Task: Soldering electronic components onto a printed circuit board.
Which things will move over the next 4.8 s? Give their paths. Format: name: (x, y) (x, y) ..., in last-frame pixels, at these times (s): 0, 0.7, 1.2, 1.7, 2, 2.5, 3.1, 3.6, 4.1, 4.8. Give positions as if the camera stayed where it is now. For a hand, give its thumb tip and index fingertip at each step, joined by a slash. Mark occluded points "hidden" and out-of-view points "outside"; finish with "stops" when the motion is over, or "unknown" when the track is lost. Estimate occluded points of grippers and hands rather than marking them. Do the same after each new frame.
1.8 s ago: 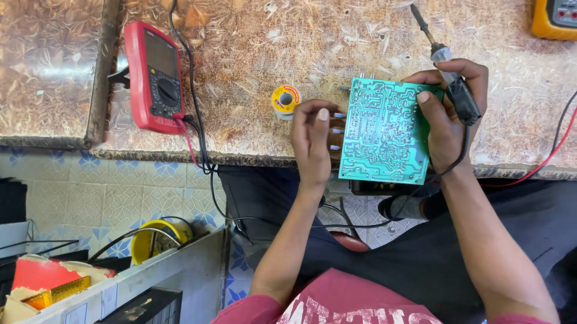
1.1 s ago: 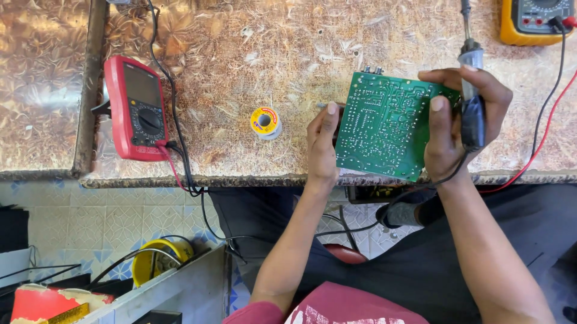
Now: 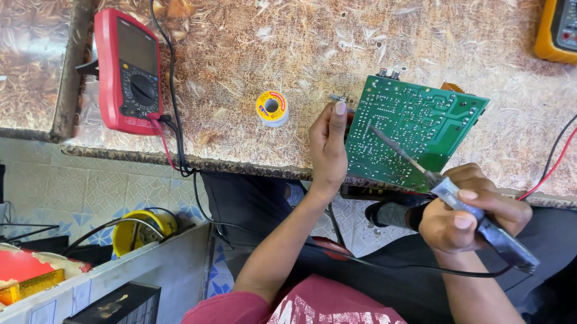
soldering iron with taped handle: (450, 193) (427, 189) (425, 187) (425, 189) (426, 191) (424, 190) (425, 190) (425, 188) (425, 189) (426, 192)
right hand: (466, 213)/(477, 200) (437, 208)/(452, 194) (436, 209)/(450, 196) (437, 214)/(451, 198) (438, 217)/(450, 198) (435, 217)/(448, 199) (435, 216)/(448, 198) (436, 215)/(449, 197) (437, 216)/(449, 197) (439, 218)/(450, 199)

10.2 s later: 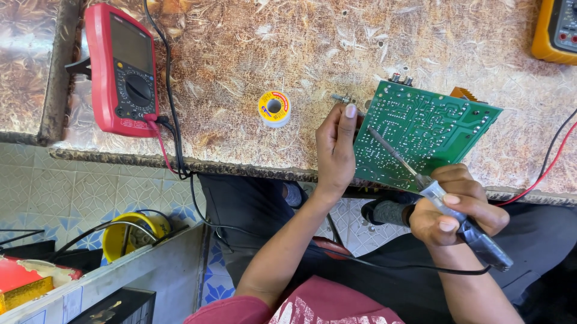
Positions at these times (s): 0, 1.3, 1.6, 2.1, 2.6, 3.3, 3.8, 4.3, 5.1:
soldering iron with taped handle: (435, 194) (454, 198) (452, 201) (452, 202) (447, 200) (433, 192) (428, 191) (428, 195) (434, 195)
left hand: (351, 112)/(360, 129) (357, 113)/(372, 116) (359, 118)/(373, 121) (359, 111)/(372, 120) (354, 112)/(360, 120) (347, 110)/(355, 105) (349, 110)/(356, 106) (348, 109)/(356, 106) (344, 110)/(360, 117)
right hand: (450, 222)/(460, 202) (471, 227)/(484, 208) (474, 235)/(481, 208) (471, 235)/(478, 211) (467, 234)/(477, 208) (447, 215)/(461, 201) (438, 217)/(454, 202) (438, 219)/(453, 204) (445, 220)/(461, 204)

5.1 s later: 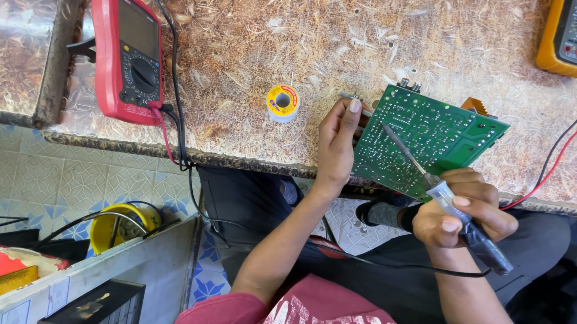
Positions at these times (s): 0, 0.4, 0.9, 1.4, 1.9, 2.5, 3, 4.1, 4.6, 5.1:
green printed circuit board: (420, 141) (421, 141) (421, 140) (421, 138) (420, 138) (420, 138) (421, 138) (423, 141) (431, 134) (439, 127)
soldering iron with taped handle: (443, 195) (442, 195) (441, 195) (439, 193) (438, 193) (434, 192) (433, 193) (448, 198) (487, 187) (484, 184)
left hand: (356, 107)/(370, 115) (358, 107)/(371, 112) (357, 106)/(369, 113) (357, 107)/(369, 113) (358, 105)/(368, 109) (359, 105)/(366, 106) (359, 106)/(366, 104) (352, 108)/(365, 113) (367, 120)/(375, 112) (388, 128)/(379, 95)
right hand: (453, 220)/(469, 206) (452, 219)/(467, 206) (453, 220)/(467, 206) (451, 218)/(465, 204) (448, 218)/(464, 203) (444, 217)/(456, 201) (443, 216)/(453, 201) (462, 225)/(475, 206) (503, 214)/(516, 197) (504, 208)/(512, 191)

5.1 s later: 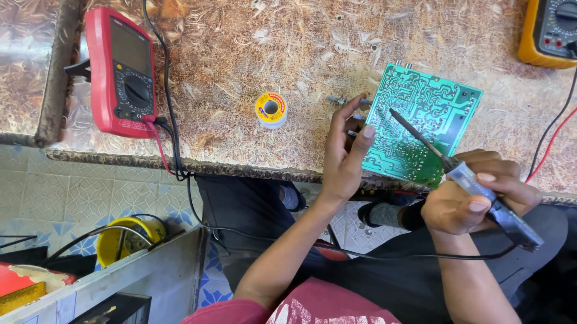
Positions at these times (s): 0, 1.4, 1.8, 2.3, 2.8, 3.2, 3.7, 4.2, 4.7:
soldering iron with taped handle: (463, 177) (450, 172) (448, 174) stops
right hand: (481, 199)/(491, 182) (464, 195)/(475, 179) (462, 197)/(472, 180) (461, 197)/(473, 181) (462, 198)/(472, 182) (459, 194)/(470, 179) (459, 194)/(466, 178) (460, 197)/(468, 180) (462, 198)/(470, 180)

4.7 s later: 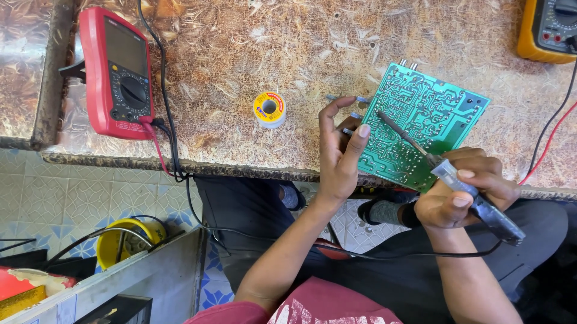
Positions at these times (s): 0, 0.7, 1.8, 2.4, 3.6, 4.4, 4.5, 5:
green printed circuit board: (419, 125) (420, 126) (422, 126) (418, 124) (294, 106) (411, 128) (415, 129) (421, 135)
soldering iron with taped handle: (446, 173) (447, 170) (445, 171) (445, 168) (461, 116) (570, 172) (538, 193) (454, 200)
left hand: (364, 129)/(354, 102) (365, 131)/(352, 102) (365, 132)/(358, 100) (366, 129)/(354, 107) (249, 156)/(230, 134) (352, 128)/(343, 111) (355, 131)/(346, 114) (360, 146)/(347, 125)
right hand: (463, 197)/(471, 178) (461, 198)/(471, 177) (458, 197)/(466, 177) (459, 194)/(467, 174) (448, 130)/(454, 116) (575, 214)/(532, 181) (549, 236)/(538, 194) (463, 219)/(476, 207)

